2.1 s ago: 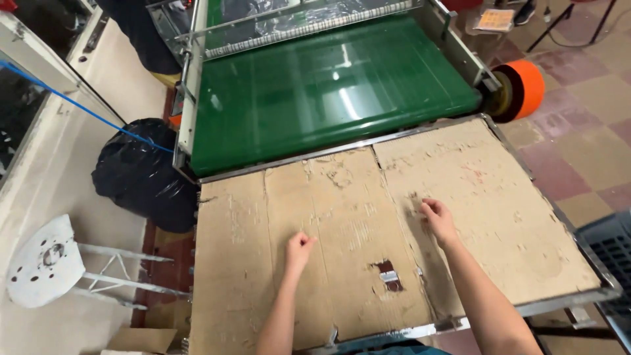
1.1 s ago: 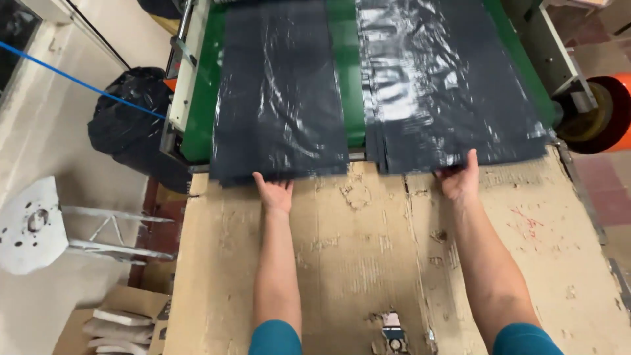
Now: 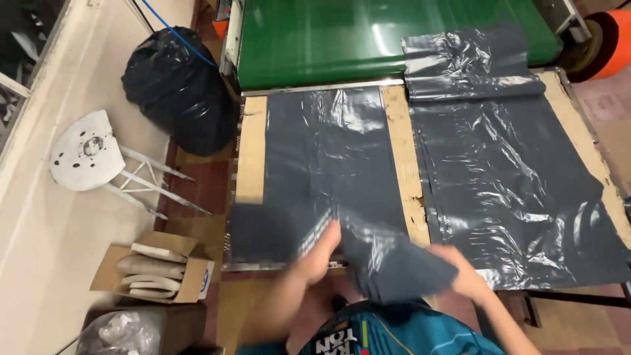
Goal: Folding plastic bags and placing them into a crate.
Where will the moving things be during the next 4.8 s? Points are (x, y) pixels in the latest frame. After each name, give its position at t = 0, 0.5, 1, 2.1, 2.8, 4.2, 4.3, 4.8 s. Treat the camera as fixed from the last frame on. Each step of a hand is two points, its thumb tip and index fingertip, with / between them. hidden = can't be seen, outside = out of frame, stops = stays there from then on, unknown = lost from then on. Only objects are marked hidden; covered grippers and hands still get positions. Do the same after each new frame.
narrow dark gray plastic bag stack: (330, 192) (331, 152) (331, 141) (328, 175) (331, 188) (322, 201) stops
wide dark gray plastic bag stack: (498, 163) (498, 163) (498, 163) (498, 163) (498, 163) (498, 163) (498, 163) (489, 173)
left hand: (332, 224)/(338, 230) (277, 201)/(253, 203) (270, 207)/(266, 212) (266, 157)/(272, 158) (333, 182)/(329, 162) (299, 194)/(289, 178) (354, 201)/(351, 187) (445, 223)/(443, 215)
right hand: (431, 268)/(424, 271) (375, 160)/(386, 157) (386, 177)/(394, 173) (378, 186)/(379, 185) (310, 181)/(319, 154) (469, 217)/(471, 213) (535, 212)/(542, 206) (594, 182)/(604, 172)

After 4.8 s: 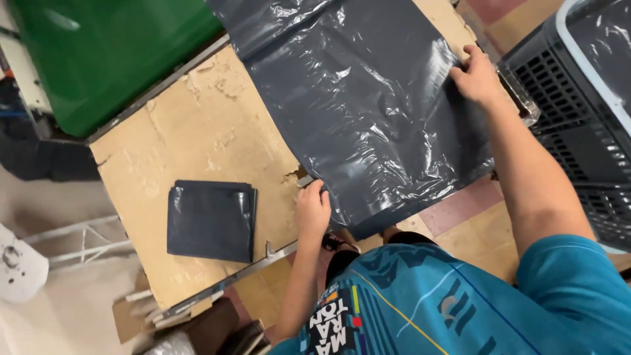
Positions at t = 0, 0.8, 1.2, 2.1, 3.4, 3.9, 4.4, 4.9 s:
wide dark gray plastic bag stack: (360, 104) (362, 103) (386, 175) (355, 119) (360, 112) (374, 155) (354, 92) (346, 77)
left hand: (323, 193)/(322, 183) (326, 216)/(335, 197) outside/(367, 344) (290, 96)/(275, 100) (310, 218)/(294, 220) (340, 308)/(325, 312) (284, 130)/(303, 112) (285, 47)/(272, 48)
right hand: (455, 70)/(465, 48) (484, 75)/(475, 59) (617, 171)/(606, 147) (391, 46)/(397, 40) (446, 196)/(449, 203) (465, 222)/(470, 221) (482, 78)/(476, 64) (383, 24)/(401, 5)

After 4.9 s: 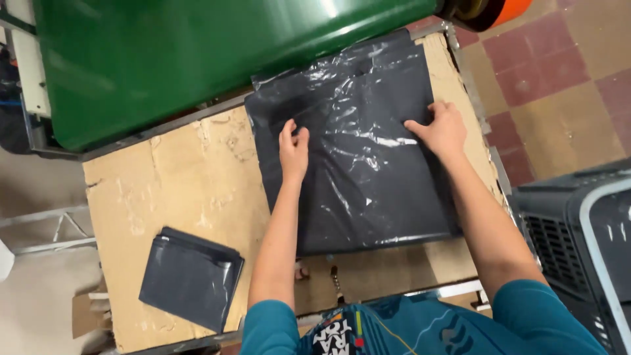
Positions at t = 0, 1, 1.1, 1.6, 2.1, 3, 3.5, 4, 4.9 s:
wide dark gray plastic bag stack: (360, 153) (357, 152) (355, 149) (353, 150) (360, 139) (367, 191) (373, 191) (365, 190) (379, 204)
left hand: (304, 129)/(291, 122) (299, 117)/(283, 110) (298, 116)/(284, 110) (275, 126)/(260, 122) (347, 131)/(348, 126) (296, 171)/(268, 158) (321, 146)/(304, 159) (327, 194)/(313, 173) (334, 205)/(322, 215)
right hand: (408, 125)/(431, 111) (407, 86)/(415, 76) (402, 96)/(402, 90) (392, 93)/(403, 74) (408, 77)/(428, 57) (466, 201)/(439, 195) (423, 131)/(434, 131) (379, 190)/(384, 163) (413, 242)/(418, 254)

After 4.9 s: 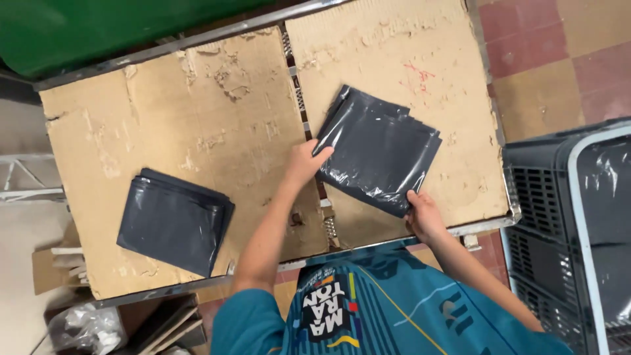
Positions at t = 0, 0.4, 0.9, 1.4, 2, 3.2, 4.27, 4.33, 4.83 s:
narrow dark gray plastic bag stack: (175, 222) (175, 222) (178, 228) (182, 236) hidden hidden hidden hidden hidden
wide dark gray plastic bag stack: (378, 150) (373, 175) (179, 218) (182, 229) hidden hidden hidden hidden hidden
large folded dark plastic bag: (608, 217) hidden hidden hidden outside outside hidden hidden hidden
narrow dark gray plastic bag stack: hidden hidden hidden hidden hidden hidden (94, 51) (98, 76) (162, 241)
wide dark gray plastic bag stack: hidden hidden hidden hidden hidden hidden outside (338, 3) (360, 104)
left hand: (333, 149)/(319, 159) (338, 197)/(326, 187) (133, 211)/(121, 218) (164, 207)/(149, 197) (385, 262)/(383, 248) (535, 196)/(548, 188) (125, 147)/(140, 142) (124, 172)/(139, 166) outside/(154, 349)
right hand: (408, 190)/(411, 201) (383, 196)/(395, 179) (209, 223)/(214, 208) (198, 229)/(214, 175) outside (630, 154)/outside (350, 84)/(350, 87) (353, 110)/(353, 112) (341, 294)/(348, 303)

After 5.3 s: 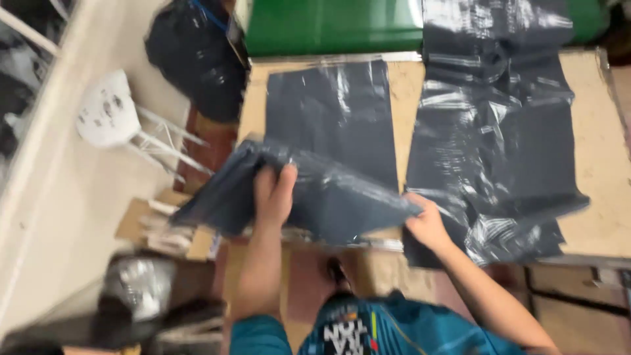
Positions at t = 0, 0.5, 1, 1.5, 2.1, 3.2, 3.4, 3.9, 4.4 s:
narrow dark gray plastic bag stack: (320, 158) (333, 140) (332, 141) (332, 144) (329, 163) (326, 189) (342, 175) (311, 178) (313, 174)
wide dark gray plastic bag stack: (493, 128) (493, 128) (493, 128) (493, 128) (493, 128) (493, 128) (493, 128) (493, 128) (472, 151)
left hand: (293, 169)/(292, 172) (277, 185)/(265, 189) (275, 188)/(270, 195) (346, 157)/(336, 133) (257, 135)/(283, 139) (311, 181)/(313, 190) (298, 150)/(307, 161) (296, 165)/(285, 158) (406, 211)/(408, 210)
right hand: (397, 212)/(397, 206) (394, 153)/(397, 155) (397, 173)/(403, 172) (363, 76)/(372, 50) (377, 160)/(371, 156) (325, 228)/(323, 225) (362, 197)/(360, 209) (501, 202)/(504, 198) (566, 203)/(593, 171)

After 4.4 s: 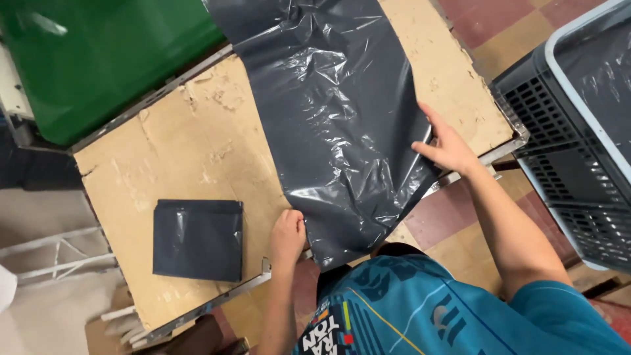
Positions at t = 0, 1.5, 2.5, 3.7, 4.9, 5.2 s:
wide dark gray plastic bag stack: (330, 123) (342, 132) (331, 125) (342, 158) (362, 155) (379, 177)
left hand: (300, 222)/(300, 221) (252, 131)/(249, 132) (338, 109)/(326, 95) (295, 227)/(288, 201) (347, 236)/(343, 236) (363, 175)/(363, 183)
right hand: (416, 145)/(423, 102) (412, 55)/(408, 56) (349, 52)/(367, 30) (417, 169)/(405, 151) (365, 216)/(349, 196) (388, 219)/(380, 213)

